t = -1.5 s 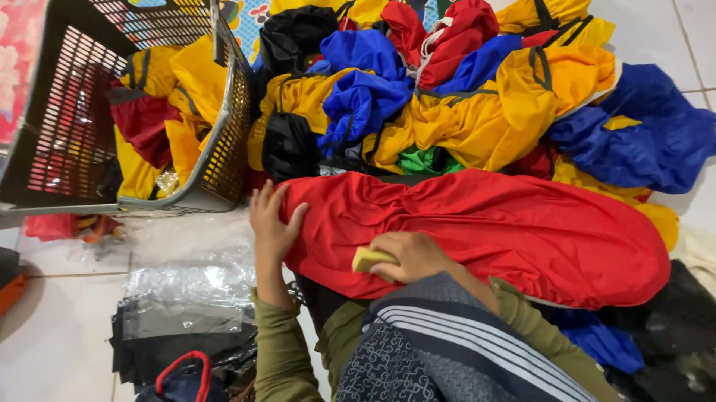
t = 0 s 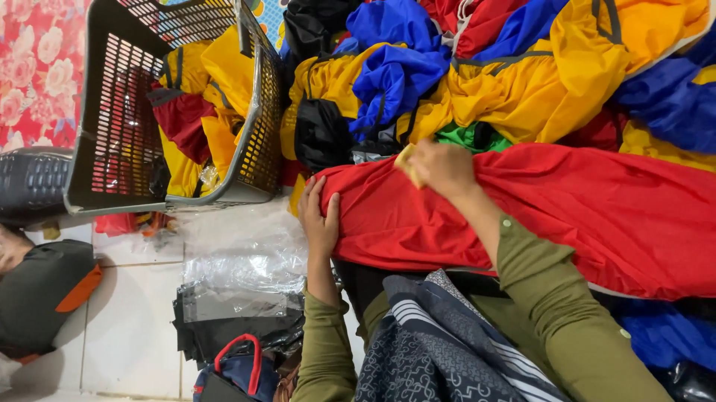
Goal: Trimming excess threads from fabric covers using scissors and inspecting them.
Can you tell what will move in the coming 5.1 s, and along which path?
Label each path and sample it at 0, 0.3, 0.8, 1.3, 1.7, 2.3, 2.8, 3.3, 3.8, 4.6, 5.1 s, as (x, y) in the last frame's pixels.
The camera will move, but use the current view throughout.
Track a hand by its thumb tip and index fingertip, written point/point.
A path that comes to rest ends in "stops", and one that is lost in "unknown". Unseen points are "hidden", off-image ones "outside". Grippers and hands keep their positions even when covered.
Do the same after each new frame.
yellow sponge: (407, 164) (375, 200) (398, 161) (398, 158) (352, 232) (400, 221) (409, 218) (417, 207) (406, 214) (384, 240) (361, 241)
red elastic fabric cover: (531, 212) (526, 214) (532, 217) (519, 212) (505, 218) (506, 219) (502, 212) (510, 202) (512, 202) (498, 215) (506, 201)
left hand: (336, 194)/(325, 178) (335, 194)/(324, 177) (315, 191)/(309, 181) (322, 188)/(308, 190) (310, 211)/(303, 211) (293, 226)/(296, 223) (290, 239)/(294, 233) (296, 224)/(302, 218) (312, 224)/(312, 219) (351, 223)/(341, 200) (399, 256)/(394, 249)
right hand: (414, 160)/(425, 156) (371, 203)/(383, 196) (399, 166)/(416, 156) (401, 165)/(407, 153) (353, 234)/(354, 223) (409, 231)/(420, 221) (409, 220)/(423, 214) (418, 208)/(432, 204) (407, 217)/(418, 212) (382, 248)/(397, 237) (364, 242)/(374, 233)

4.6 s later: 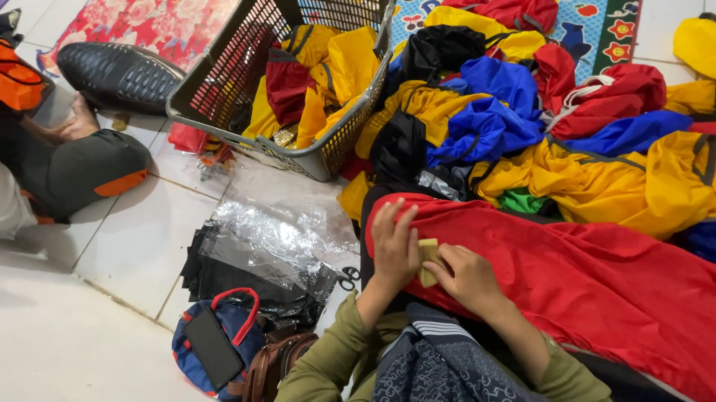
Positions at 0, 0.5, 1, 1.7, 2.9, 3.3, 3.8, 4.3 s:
yellow sponge: (428, 259) (409, 250) (389, 239) (607, 260) outside (549, 315) (620, 292) outside
red elastic fabric cover: (559, 279) (559, 275) (574, 277) (578, 284) (554, 285) (558, 282) (543, 287) (560, 284)
left hand: (414, 229)/(415, 205) (433, 280)/(430, 273) (435, 285)/(424, 284) (443, 231)/(433, 203) (521, 339)/(507, 332) (520, 355)/(523, 332) (517, 360)/(513, 353) (540, 344)/(542, 332)
right hand: (425, 265)/(441, 262) (412, 252)/(423, 249) (390, 246)/(402, 239) (618, 265)/(633, 273) outside (548, 323)/(563, 313) (611, 301)/(650, 291) outside

